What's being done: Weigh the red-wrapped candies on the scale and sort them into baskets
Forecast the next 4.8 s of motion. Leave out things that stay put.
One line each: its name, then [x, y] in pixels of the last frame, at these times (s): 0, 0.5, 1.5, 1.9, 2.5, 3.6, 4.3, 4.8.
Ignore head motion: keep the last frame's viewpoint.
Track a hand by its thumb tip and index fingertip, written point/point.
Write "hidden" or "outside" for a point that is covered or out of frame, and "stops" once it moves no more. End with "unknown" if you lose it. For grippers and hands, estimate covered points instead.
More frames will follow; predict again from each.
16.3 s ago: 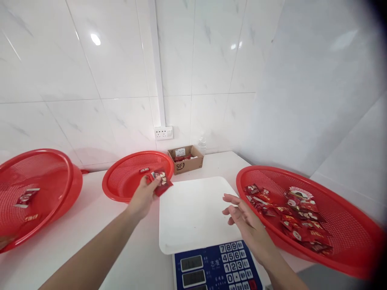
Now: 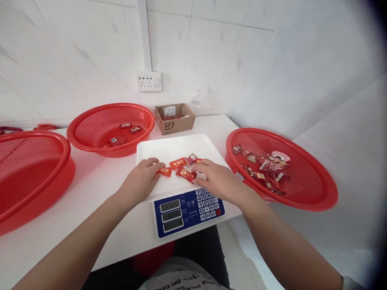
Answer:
bunch of red candies: [187, 174] [183, 168] [184, 169] [205, 174] [205, 168] [197, 200] hidden hidden
red candy with gold lettering: [164, 171] [169, 165] [173, 167] [174, 162] [171, 157] hidden hidden hidden
left hand: [159, 171]/[165, 166] [171, 164]/[169, 159] [183, 172]/[180, 157] [177, 169]/[179, 160] [169, 155]/[170, 157] [187, 178]/[191, 175] unknown
right hand: [195, 178]/[190, 173] [195, 166]/[191, 161] [186, 177]/[183, 162] [202, 177]/[196, 164] [201, 167]/[196, 160] [218, 212]/[205, 187] [246, 178]/[233, 165] [257, 159]/[253, 143]

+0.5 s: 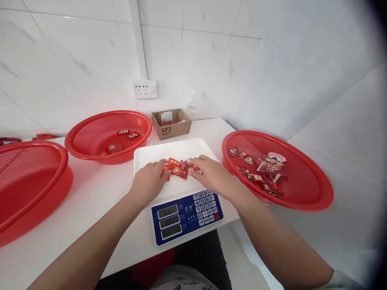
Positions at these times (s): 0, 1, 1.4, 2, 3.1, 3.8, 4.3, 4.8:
red candy with gold lettering: [174, 164] [177, 168] [178, 172] [174, 173] stops
bunch of red candies: [180, 172] [181, 173] [202, 177] [202, 172] [193, 205] hidden hidden [157, 197]
red candy with gold lettering: [166, 170] [171, 171] [171, 167] [168, 162] hidden hidden hidden hidden
red and white square packet: hidden hidden hidden hidden hidden [255, 155] [255, 153] [254, 143]
left hand: [168, 169]/[166, 163] [180, 176]/[177, 161] [174, 173]/[176, 164] [165, 160]/[167, 162] [184, 182]/[187, 179] unknown
right hand: [191, 170]/[188, 165] [183, 181]/[180, 167] [199, 180]/[193, 168] [198, 171]/[193, 163] [212, 216]/[199, 191] [244, 180]/[231, 168] [254, 160]/[249, 145] [255, 152]/[249, 137]

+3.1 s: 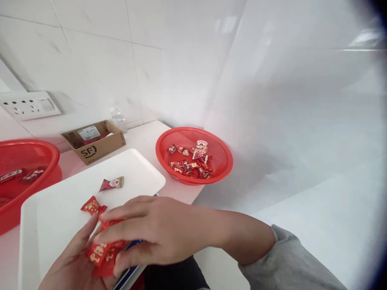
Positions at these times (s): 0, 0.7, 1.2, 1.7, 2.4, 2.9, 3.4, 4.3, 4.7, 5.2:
bunch of red candies: [106, 250] hidden hidden [50, 272] outside outside outside hidden hidden hidden
red and white square packet: hidden [184, 150] [184, 149] [177, 142] [90, 202] [88, 197] stops
dark red candy with gold label: hidden hidden hidden hidden [107, 190] [109, 191] [112, 200] [115, 195] stops
round pink cartoon packet: [201, 147] [201, 147] [201, 147] [201, 147] [201, 147] [201, 147] [201, 147] [198, 148] [194, 146] [189, 144]
right hand: [117, 258]/[102, 233] [182, 176]/[170, 169] [185, 155]/[179, 143] [179, 150]/[173, 137] [111, 197]/[88, 193] [113, 198]/[101, 191] [111, 210]/[115, 202] [188, 152]/[192, 150] unknown

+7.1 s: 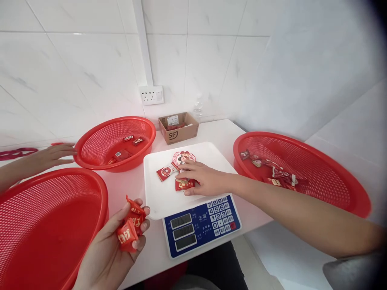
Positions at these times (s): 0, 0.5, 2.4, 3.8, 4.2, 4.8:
purple and gold candy: [192, 163] [192, 163] hidden hidden hidden [93, 171]
red candy with gold lettering: [184, 184] [186, 185] [184, 179] [169, 162] [151, 167] [125, 173]
bunch of red candies: [131, 226] [128, 229] [78, 269] [120, 199] [120, 196] [119, 196]
dark red candy with gold label: [199, 175] [200, 175] hidden hidden hidden [111, 163]
left hand: [134, 207]/[137, 203] [130, 210]/[134, 204] [96, 251]/[84, 223] [123, 194]/[116, 180] [123, 192]/[123, 182] [123, 191]/[121, 182]
right hand: [184, 195]/[175, 178] [208, 176]/[192, 169] [176, 185]/[172, 167] [159, 168]/[159, 159] unknown

